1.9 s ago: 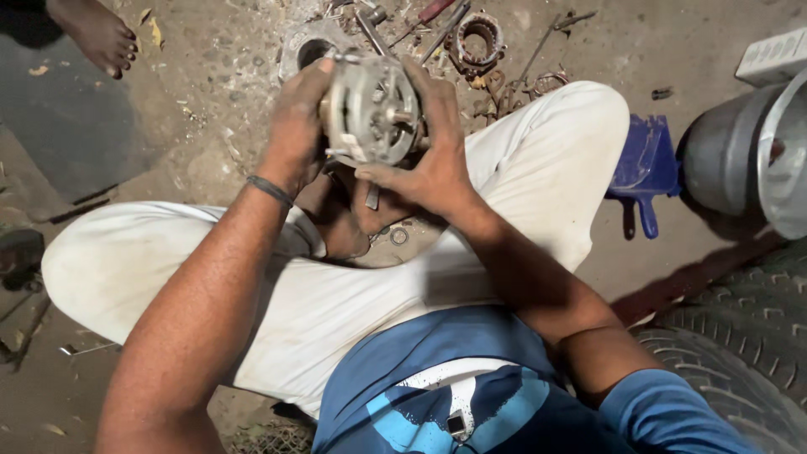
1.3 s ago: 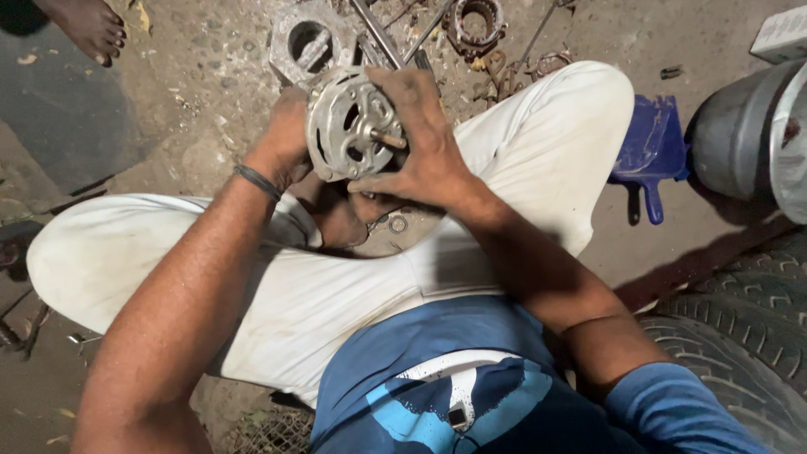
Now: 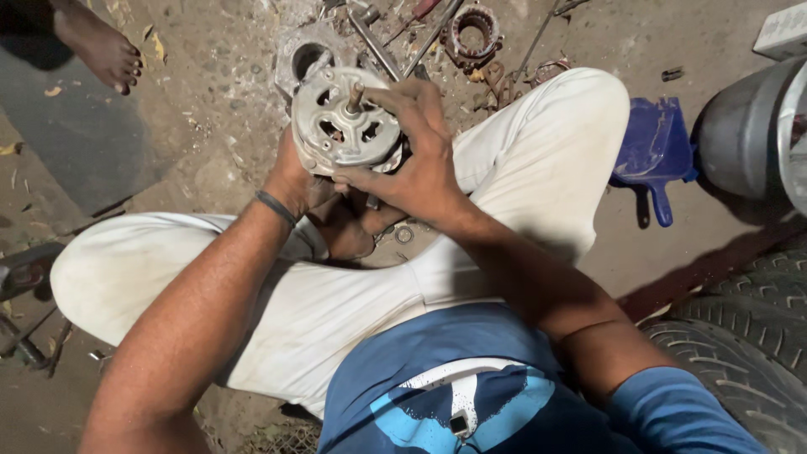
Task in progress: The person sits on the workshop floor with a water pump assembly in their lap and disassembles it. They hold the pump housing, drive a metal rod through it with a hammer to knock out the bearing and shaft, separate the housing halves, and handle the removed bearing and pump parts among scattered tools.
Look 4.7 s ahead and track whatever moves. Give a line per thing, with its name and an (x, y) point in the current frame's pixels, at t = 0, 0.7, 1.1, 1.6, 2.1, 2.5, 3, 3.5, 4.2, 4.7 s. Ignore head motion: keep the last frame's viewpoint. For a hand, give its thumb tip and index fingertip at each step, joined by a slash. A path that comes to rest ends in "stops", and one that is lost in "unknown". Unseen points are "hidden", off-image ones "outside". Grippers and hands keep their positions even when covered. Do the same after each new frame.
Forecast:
metal pump motor housing with rotor: (347, 121) (361, 106) (370, 108) (381, 104) (382, 94) (367, 101) (351, 95) (295, 114) (291, 97) (290, 100)
steel-handled hammer: hidden hidden hidden hidden hidden (344, 156) (344, 156) (344, 156) (360, 144) (349, 89)
left hand: (319, 95)/(358, 92) (322, 84)/(349, 73) (366, 114)/(359, 78) (383, 128)/(357, 64) (382, 135)/(358, 61) (353, 137)/(339, 62) (345, 85)/(323, 72) (269, 73)/(246, 77) (256, 71)/(250, 83) (256, 80)/(255, 79)
right hand: (346, 175)/(371, 93) (358, 163)/(397, 53) (374, 165)/(400, 46) (403, 128)/(400, 54) (417, 114)/(408, 44) (374, 141)/(387, 42) (341, 137)/(350, 45) (316, 118)/(333, 78) (348, 121)/(369, 136) (336, 77)/(341, 89)

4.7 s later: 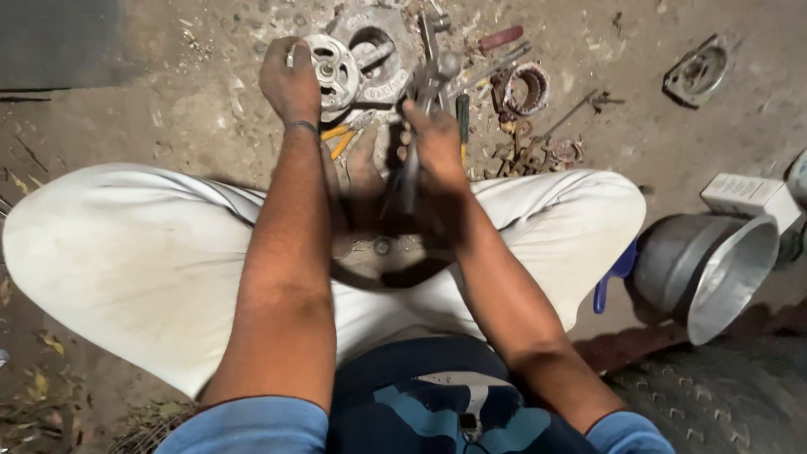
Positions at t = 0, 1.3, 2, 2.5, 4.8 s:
steel-handled hammer: (420, 120) (380, 65) (395, 60) (383, 118) (435, 104)
left hand: (299, 39)/(297, 36) (271, 46)/(273, 42) (267, 45)/(291, 52) (271, 35)/(295, 51) unknown
right hand: (403, 93)/(400, 105) (363, 69)/(368, 67) (372, 77)/(384, 82) (360, 112)/(371, 116) (414, 107)/(417, 113)

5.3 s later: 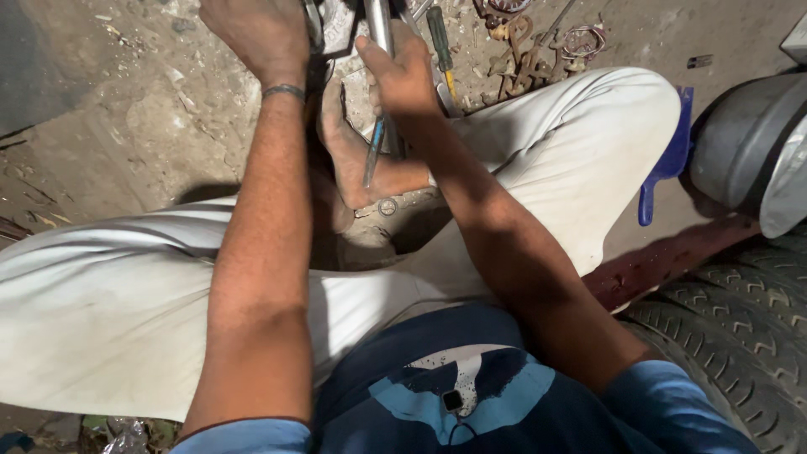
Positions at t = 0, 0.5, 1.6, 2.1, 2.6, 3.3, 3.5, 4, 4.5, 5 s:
metal pump motor housing with rotor: hidden (296, 9) (266, 12) (255, 9) (249, 30) outside outside outside outside outside
steel-handled hammer: (380, 32) (346, 53) outside outside (364, 12) (437, 41) (429, 40) (437, 35) (442, 27) (415, 37)
right hand: (361, 42)/(366, 43) (335, 9)/(344, 23) outside outside (348, 53)/(353, 46) (413, 59)/(419, 74) (406, 53)/(413, 63) (414, 32)/(419, 45) (420, 26)/(421, 34) (396, 44)/(398, 51)

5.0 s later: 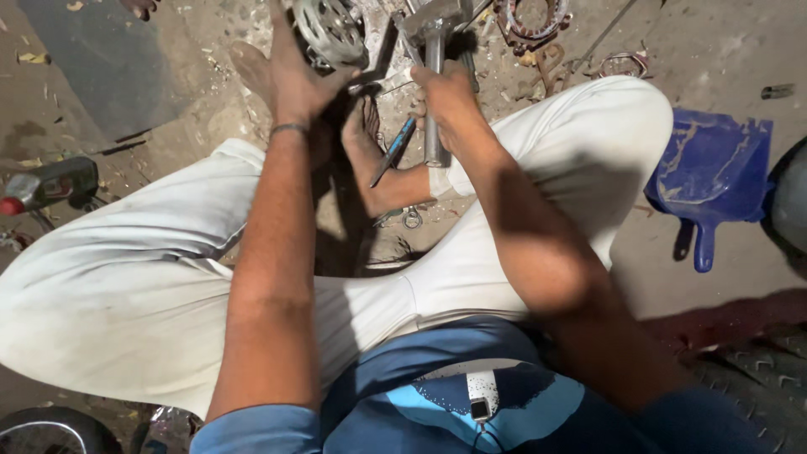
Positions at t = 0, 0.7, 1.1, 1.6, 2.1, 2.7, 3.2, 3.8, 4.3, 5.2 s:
metal pump motor housing with rotor: (330, 30) (357, 40) (329, 14) (307, 29) (299, 38) (284, 42) (296, 44) (292, 48) (300, 56) (300, 58)
steel-handled hammer: (434, 61) (463, 66) (474, 55) (470, 61) (398, 48) (349, 61) (391, 39) (358, 60) (414, 55) (396, 89)
left hand: (351, 72)/outside (348, 61)/(334, 5) (311, 17)/outside (296, 36)/outside (301, 57)/(258, 29) (301, 55)/(257, 31) (295, 59)/(256, 36) (297, 56)/(261, 36) (304, 63)/(265, 45) (290, 64)/(251, 30)
right hand: (415, 67)/(419, 73) (419, 59)/(424, 66) (420, 54)/(426, 63) (416, 57)/(423, 65) (365, 71)/(381, 39) (356, 92)/(361, 67) (371, 61)/(380, 46) (353, 84)/(370, 75) (391, 66)/(408, 60) (396, 72)/(407, 61)

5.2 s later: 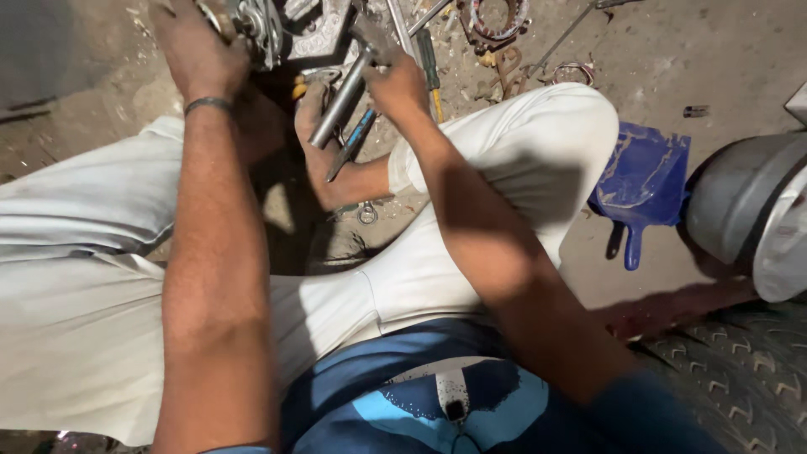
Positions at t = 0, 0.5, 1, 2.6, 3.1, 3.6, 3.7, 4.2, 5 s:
steel-handled hammer: (359, 73) (324, 104) (324, 104) (337, 82) (338, 74) (325, 14) outside (316, 8) (359, 51)
steel chisel rod with blue band: (353, 141) (348, 145) hidden hidden hidden outside outside outside outside
right hand: (356, 57)/(368, 46) (351, 75)/(364, 74) (351, 137)/(360, 133) (324, 77)/(339, 65) (309, 84)/(331, 99) (322, 27)/(333, 42) outside/(309, 20) (340, 41)/(365, 57) (359, 99)/(378, 99)

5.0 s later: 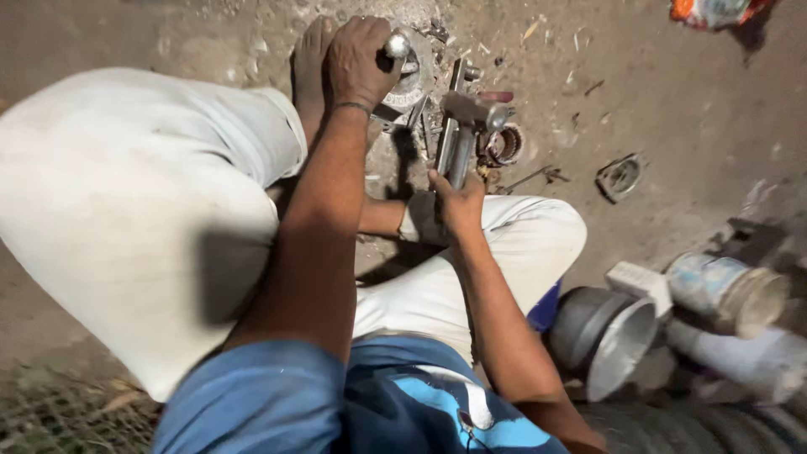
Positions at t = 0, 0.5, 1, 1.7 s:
steel-handled hammer: (464, 141) (454, 126) stops
steel chisel rod with blue band: (395, 48) (373, 36) (349, 24) (388, 53)

